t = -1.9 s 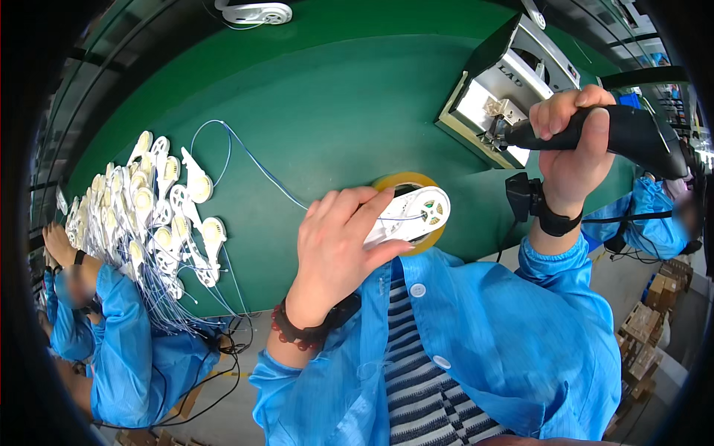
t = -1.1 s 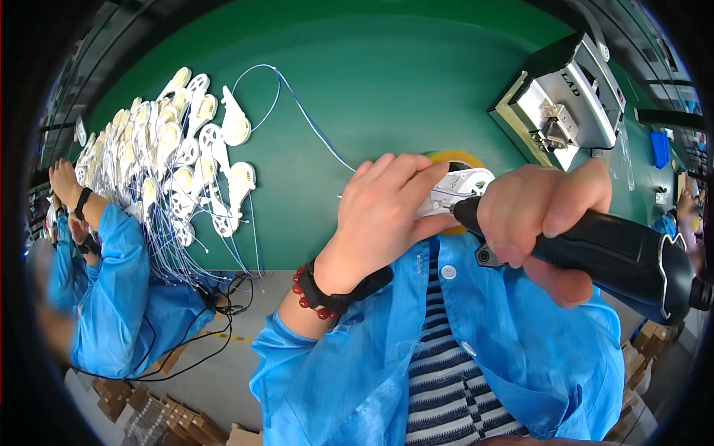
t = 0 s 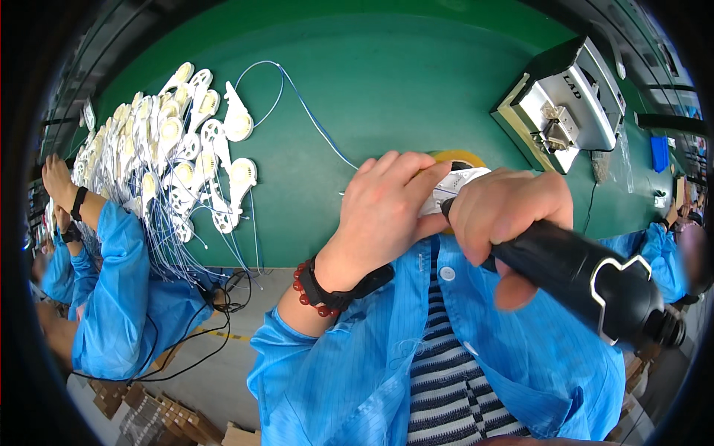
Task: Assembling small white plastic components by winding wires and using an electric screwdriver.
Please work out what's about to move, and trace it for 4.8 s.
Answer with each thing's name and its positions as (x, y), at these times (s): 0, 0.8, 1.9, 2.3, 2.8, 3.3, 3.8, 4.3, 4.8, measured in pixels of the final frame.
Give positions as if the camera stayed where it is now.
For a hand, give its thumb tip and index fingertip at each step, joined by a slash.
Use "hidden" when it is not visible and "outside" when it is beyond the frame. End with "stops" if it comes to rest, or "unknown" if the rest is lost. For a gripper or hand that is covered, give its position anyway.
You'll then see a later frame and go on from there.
black electric screwdriver: (558, 265) (547, 202) (579, 420) (569, 246) (466, 106) (491, 118) (488, 121) (477, 162) (514, 170)
curved white plastic housing with wire: (435, 194) outside (648, 54) stops
left hand: (437, 212)/(446, 166) outside (321, 445)/(329, 437) (382, 90)/(385, 100) (371, 85)/(370, 96) (397, 89)/(393, 96) (399, 93)/(402, 96) (409, 101)/(407, 103) (421, 107)/(419, 106)
right hand: (494, 324)/(501, 233) (505, 193)/(530, 174) (564, 433)/(542, 433) (532, 281)/(546, 248) (451, 132)/(463, 107) (474, 135)/(476, 107) (472, 137)/(474, 95) (462, 157)/(481, 132) (469, 158)/(492, 128)

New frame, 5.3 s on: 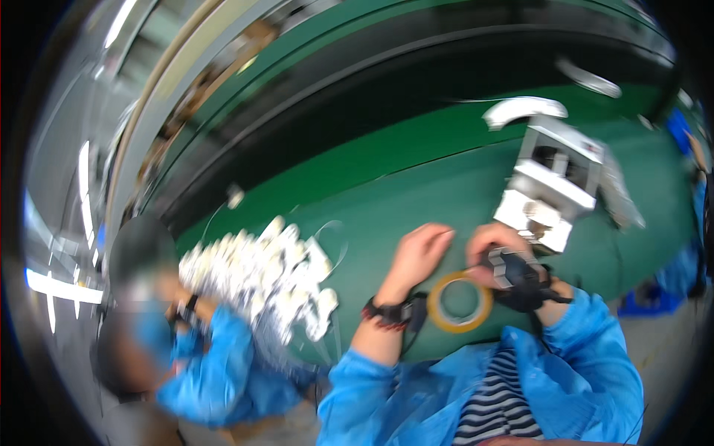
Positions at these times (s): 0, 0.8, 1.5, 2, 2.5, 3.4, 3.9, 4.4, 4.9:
black electric screwdriver: (513, 279) (520, 261) (524, 261) (523, 263) (522, 262) (520, 264) (519, 265) (519, 266) (521, 259)

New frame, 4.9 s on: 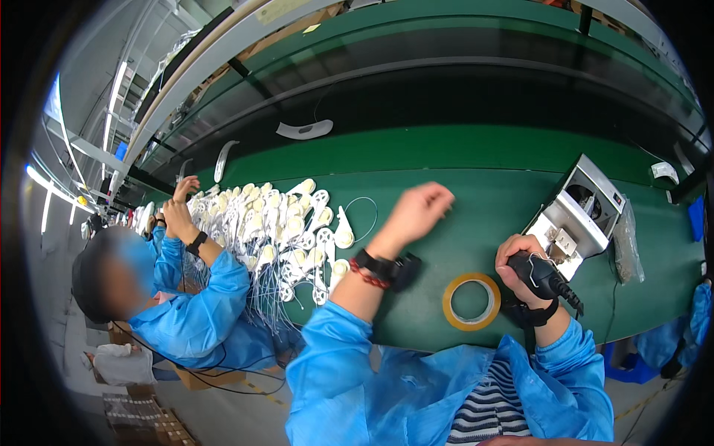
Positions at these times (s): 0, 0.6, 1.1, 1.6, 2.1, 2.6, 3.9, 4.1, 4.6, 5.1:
black electric screwdriver: (538, 277) (535, 294) (535, 286) (607, 310) (619, 266) (614, 260) (597, 261) (558, 288) (527, 285) (517, 296)
curved white plastic housing with wire: (305, 130) (320, 124) (348, 130) (277, 282) (462, 292) (469, 295) (466, 292) (463, 292) (452, 294) (450, 292)
left hand: (449, 199)/(448, 200) (339, 131)/(340, 120) (334, 141)/(335, 124) (233, 257)/(238, 237) (479, 326)/(499, 305) (468, 329)/(471, 283) (480, 321)/(478, 281) (481, 321)/(476, 281) (472, 311)/(472, 298) (470, 308)/(470, 301)
right hand: (493, 272)/(508, 255) (492, 282)/(507, 260) (489, 269)/(504, 255) (582, 303)/(586, 294) (595, 251)/(602, 234) (595, 245)/(599, 230) (582, 250)/(583, 236) (561, 306)/(555, 267) (544, 295)/(528, 268) (522, 327)/(515, 282)

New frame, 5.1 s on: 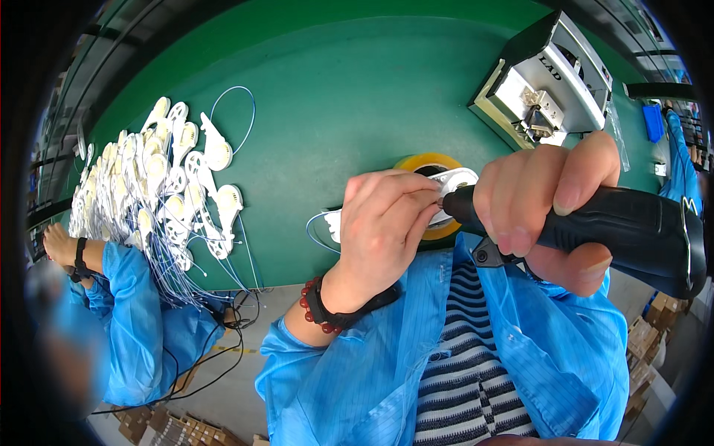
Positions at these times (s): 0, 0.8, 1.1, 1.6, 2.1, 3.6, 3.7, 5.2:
black electric screwdriver: (586, 223) (589, 201) (588, 201) (585, 205) (600, 205) (639, 149) (639, 148) (577, 279)
curved white plastic housing with wire: (411, 201) (414, 203) (413, 203) (411, 202) (416, 205) (426, 197) hidden (422, 202)
left hand: (430, 208)/(432, 199) (443, 212)/(434, 176) (441, 213)/(433, 175) (441, 213)/(434, 162) (445, 217)/(439, 164) (445, 212)/(434, 173) unknown
right hand: (608, 290)/(572, 190) (573, 230)/(542, 145) (578, 239)/(545, 148) (537, 223)/(526, 146) (568, 269)/(551, 172) (622, 123)/(616, 106) (622, 125)/(617, 108) (525, 327)/(539, 254)

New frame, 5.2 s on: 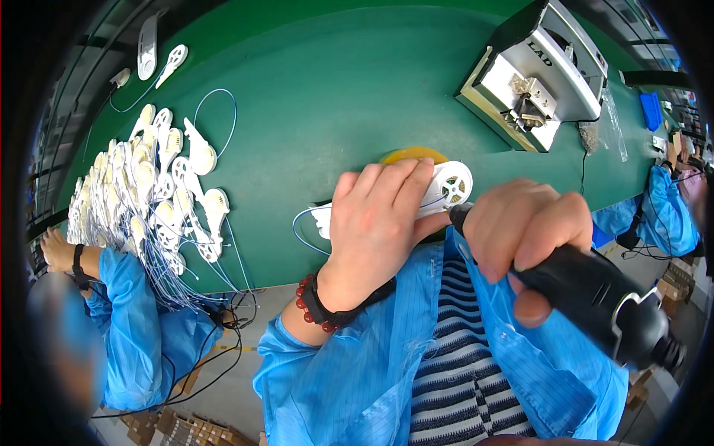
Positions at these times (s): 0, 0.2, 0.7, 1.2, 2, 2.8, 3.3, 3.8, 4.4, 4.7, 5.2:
black electric screwdriver: (569, 284) (561, 302) (589, 192) (596, 182) (621, 254) (591, 267) (564, 293) (549, 264) (545, 254) (667, 294) (688, 248)
curved white plastic housing with wire: (407, 198) (406, 198) (411, 194) (409, 197) (397, 196) (398, 198) (402, 196) (400, 195) (381, 198) (435, 124) hidden
left hand: (435, 220)/(427, 163) (435, 218)/(427, 163) (414, 209)/(417, 165) (420, 209)/(430, 191) (450, 206)/(457, 190) (392, 233)/(371, 196) (398, 228)/(388, 208) (399, 228)/(390, 211) (394, 227)/(383, 209) (365, 182)/(352, 158) outside
right hand: (511, 334)/(526, 257) (497, 344)/(512, 273) (560, 182)/(551, 153) (561, 177)/(559, 145) (647, 317)/(644, 243) (592, 343)/(595, 250) (545, 367)/(550, 275) (506, 329)/(503, 223) (410, 280)/(431, 221) (602, 409)/(622, 325) unknown

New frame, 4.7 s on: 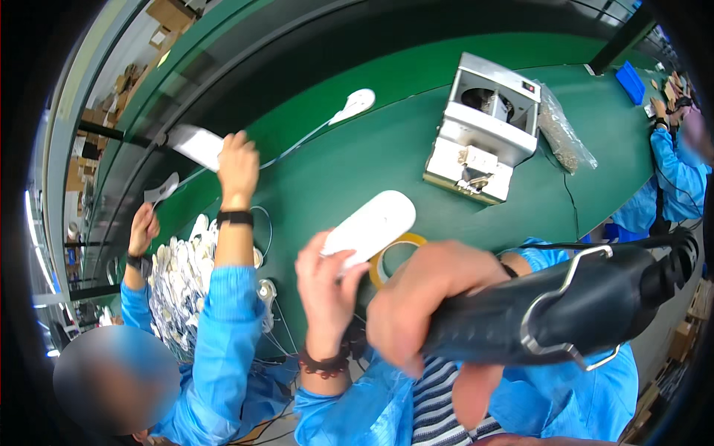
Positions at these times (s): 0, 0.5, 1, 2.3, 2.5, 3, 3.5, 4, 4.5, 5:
black electric screwdriver: (535, 316) (585, 259) (561, 265) (504, 261) (510, 275) (493, 236) (469, 222) (453, 238) (559, 387) (579, 351)
curved white plastic housing with wire: (366, 231) (375, 44) (363, 47) stops
left hand: (366, 264)/(350, 250) (324, 105)/(313, 97) (276, 122)/(270, 116) (277, 151)/(277, 151) (277, 150)/(277, 150) (278, 149)/(277, 149) (278, 150)/(277, 150) (254, 160)/(258, 157) outside/(426, 439) outside
right hand: (475, 416)/(410, 337) (573, 343)/(448, 346) (569, 361)/(449, 358) (468, 326)/(437, 250) (462, 338)/(440, 264) (491, 282)/(448, 205) (461, 255)/(430, 190) (402, 344)/(378, 299) (552, 396)/(527, 406) (617, 407)/(600, 414)

